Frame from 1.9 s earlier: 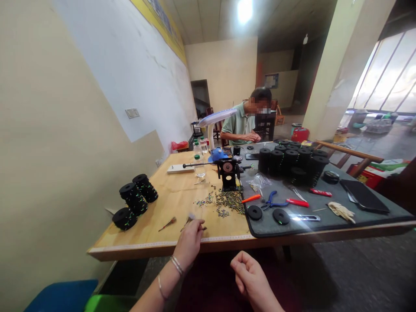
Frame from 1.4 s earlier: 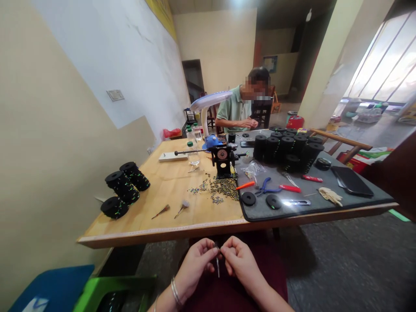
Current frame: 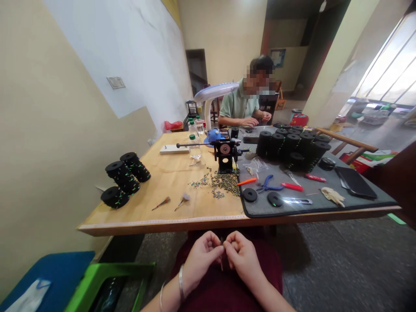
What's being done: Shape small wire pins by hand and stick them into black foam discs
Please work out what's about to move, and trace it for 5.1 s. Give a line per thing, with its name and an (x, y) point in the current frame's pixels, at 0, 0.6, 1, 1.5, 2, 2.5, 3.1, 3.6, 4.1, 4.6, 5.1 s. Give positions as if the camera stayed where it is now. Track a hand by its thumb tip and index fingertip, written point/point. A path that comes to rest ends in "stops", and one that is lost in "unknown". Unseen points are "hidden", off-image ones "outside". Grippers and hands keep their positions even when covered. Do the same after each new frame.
right hand: (222, 241)/(227, 247) (222, 245)/(226, 254) (220, 249)/(225, 258) (222, 250)/(227, 258) (222, 249)/(227, 257) (223, 243)/(226, 247) (229, 235)/(233, 244) stops

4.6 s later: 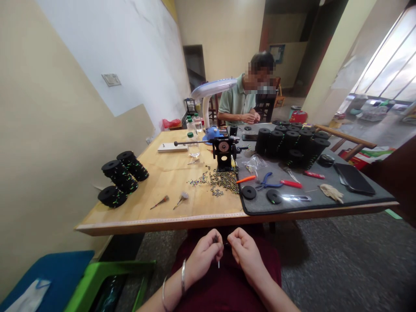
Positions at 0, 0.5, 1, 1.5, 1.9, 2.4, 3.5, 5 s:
thin bundle of wire pins with a pale stem: (218, 257) (217, 258) (219, 247) (208, 250) (211, 251) (203, 244) (207, 250) (218, 253)
left hand: (222, 245)/(221, 246) (228, 241)/(222, 247) (225, 245)/(223, 249) (218, 232)/(217, 234) (220, 235)/(220, 237) (211, 228)/(211, 229) (223, 234)/(220, 239) (225, 241)/(215, 241)
right hand: (228, 233)/(233, 242) (228, 233)/(232, 243) (226, 235)/(230, 244) (226, 249)/(230, 254) (221, 246)/(221, 253) (231, 242)/(233, 248) (223, 229)/(219, 231) (221, 235)/(226, 242)

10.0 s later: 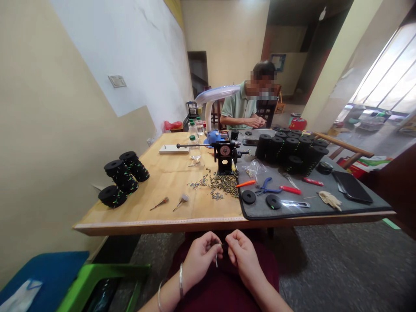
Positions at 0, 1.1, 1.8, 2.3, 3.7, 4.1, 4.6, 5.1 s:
thin bundle of wire pins with a pale stem: (216, 256) (214, 257) (204, 258) (198, 258) (219, 197) (207, 203) stops
left hand: (223, 244)/(220, 246) (221, 250)/(222, 248) (220, 236)/(219, 238) (213, 238)/(212, 238) (221, 198)/(218, 196) (227, 193)/(227, 191) (238, 217)/(233, 215) (227, 235)/(226, 234)
right hand: (227, 233)/(229, 244) (227, 235)/(231, 245) (223, 254)/(226, 257) (227, 245)/(231, 251) (240, 234)/(241, 242) (244, 236)/(245, 244) (248, 238)/(247, 244) (229, 246)/(231, 257)

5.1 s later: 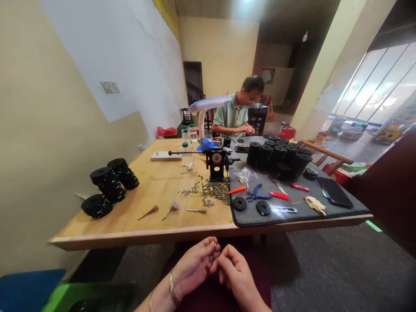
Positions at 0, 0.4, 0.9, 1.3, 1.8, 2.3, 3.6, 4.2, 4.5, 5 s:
tiny metal fitting: (216, 244) (216, 245) (217, 244) (216, 244) (217, 244) (216, 244) (216, 244) (217, 246) (218, 249) (217, 252)
left hand: (217, 243)/(216, 242) (216, 243)/(216, 243) (218, 243)/(217, 242) (217, 243)/(217, 242) (217, 243)/(218, 243) (217, 243)/(218, 244) (216, 243)/(217, 245) (218, 245)/(218, 251) (220, 248)/(218, 250) (216, 239)/(214, 244)
right hand: (218, 254)/(220, 266) (216, 254)/(219, 265) (217, 253)/(220, 265) (215, 253)/(220, 265) (215, 254)/(220, 265) (216, 253)/(219, 264) (215, 254)/(219, 265) (216, 251)/(218, 262) (217, 248)/(218, 256) (216, 250)/(219, 258)

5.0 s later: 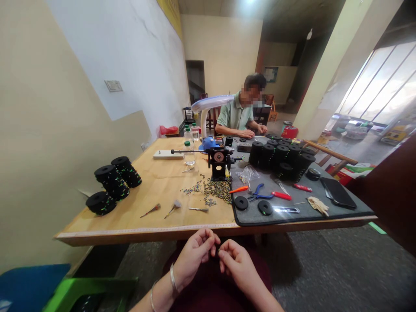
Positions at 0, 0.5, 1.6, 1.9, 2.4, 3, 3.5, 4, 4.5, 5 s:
thin bundle of wire pins with a pale stem: (200, 210) (200, 210) (200, 210) (200, 210) (203, 212) (211, 268) (210, 269) (209, 271) (213, 271) (216, 264)
left hand: (218, 238)/(216, 242) (206, 222)/(201, 223) (215, 236)/(214, 244) (210, 232)/(209, 238) (201, 215)/(206, 214) (217, 256)/(211, 255) (218, 258)/(210, 257) (219, 258)/(212, 258) (221, 256)/(213, 257) (221, 253)/(217, 249)
right hand: (218, 249)/(221, 256) (222, 247)/(219, 254) (214, 247)/(211, 244) (214, 250)/(219, 258) (227, 240)/(228, 249) (216, 247)/(221, 256) (216, 249)/(219, 258) (214, 252)/(215, 259) (216, 249)/(219, 257) (218, 245)/(222, 253)

